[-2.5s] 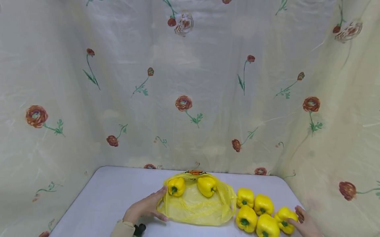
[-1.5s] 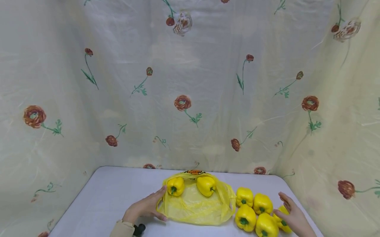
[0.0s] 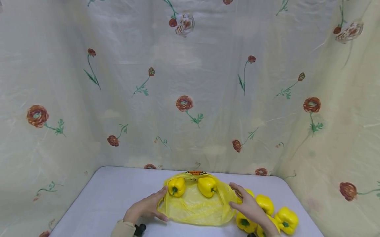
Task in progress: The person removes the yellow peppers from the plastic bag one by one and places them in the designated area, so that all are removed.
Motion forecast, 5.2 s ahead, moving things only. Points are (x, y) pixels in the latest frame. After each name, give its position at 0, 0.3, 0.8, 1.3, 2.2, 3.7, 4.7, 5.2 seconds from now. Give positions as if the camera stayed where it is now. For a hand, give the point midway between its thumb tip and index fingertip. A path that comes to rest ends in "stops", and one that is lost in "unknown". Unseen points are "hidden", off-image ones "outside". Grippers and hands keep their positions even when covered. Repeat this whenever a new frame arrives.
right hand: (230, 187) (227, 184) (223, 178) (219, 173) (212, 173) (207, 179) stops

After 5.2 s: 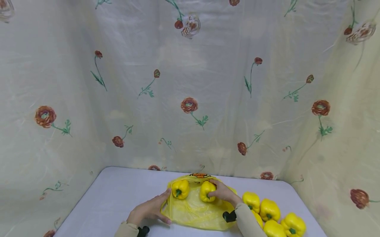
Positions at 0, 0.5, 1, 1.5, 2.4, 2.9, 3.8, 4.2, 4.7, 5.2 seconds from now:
yellow bell pepper: (208, 192) (208, 192) (207, 193) (207, 194) (206, 195) (207, 197) (219, 203) (226, 210) (229, 219) (224, 228)
right hand: (211, 183) (211, 183) (210, 184) (211, 185) (208, 186) (209, 188) (219, 194) (226, 200) (228, 209) (224, 216)

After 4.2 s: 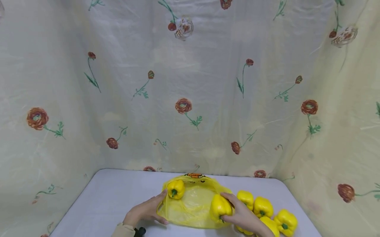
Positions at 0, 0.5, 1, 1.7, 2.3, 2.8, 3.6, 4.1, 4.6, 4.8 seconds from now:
yellow bell pepper: (221, 208) (223, 216) (219, 225) (213, 232) stops
right hand: (221, 198) (223, 207) (219, 214) (215, 223) (214, 223) (216, 220) (216, 211) (215, 201) (212, 193) (210, 189)

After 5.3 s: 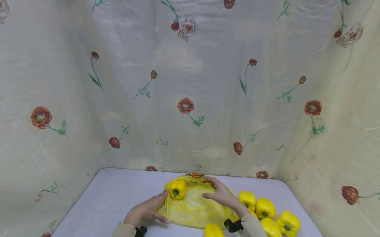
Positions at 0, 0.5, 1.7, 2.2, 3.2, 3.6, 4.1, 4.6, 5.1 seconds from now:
right hand: (206, 180) (199, 176) (186, 177) (184, 178) (184, 182) (185, 184) stops

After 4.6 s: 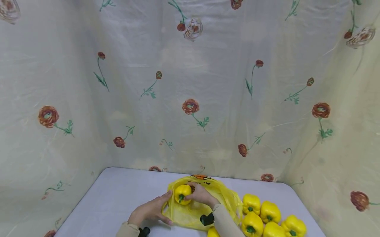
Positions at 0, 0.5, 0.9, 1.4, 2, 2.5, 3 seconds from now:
yellow bell pepper: (183, 194) (185, 194) (188, 194) (189, 193) (198, 195) (208, 199) hidden
right hand: (189, 187) (191, 186) (193, 187) (195, 185) (203, 187) (213, 190) unknown

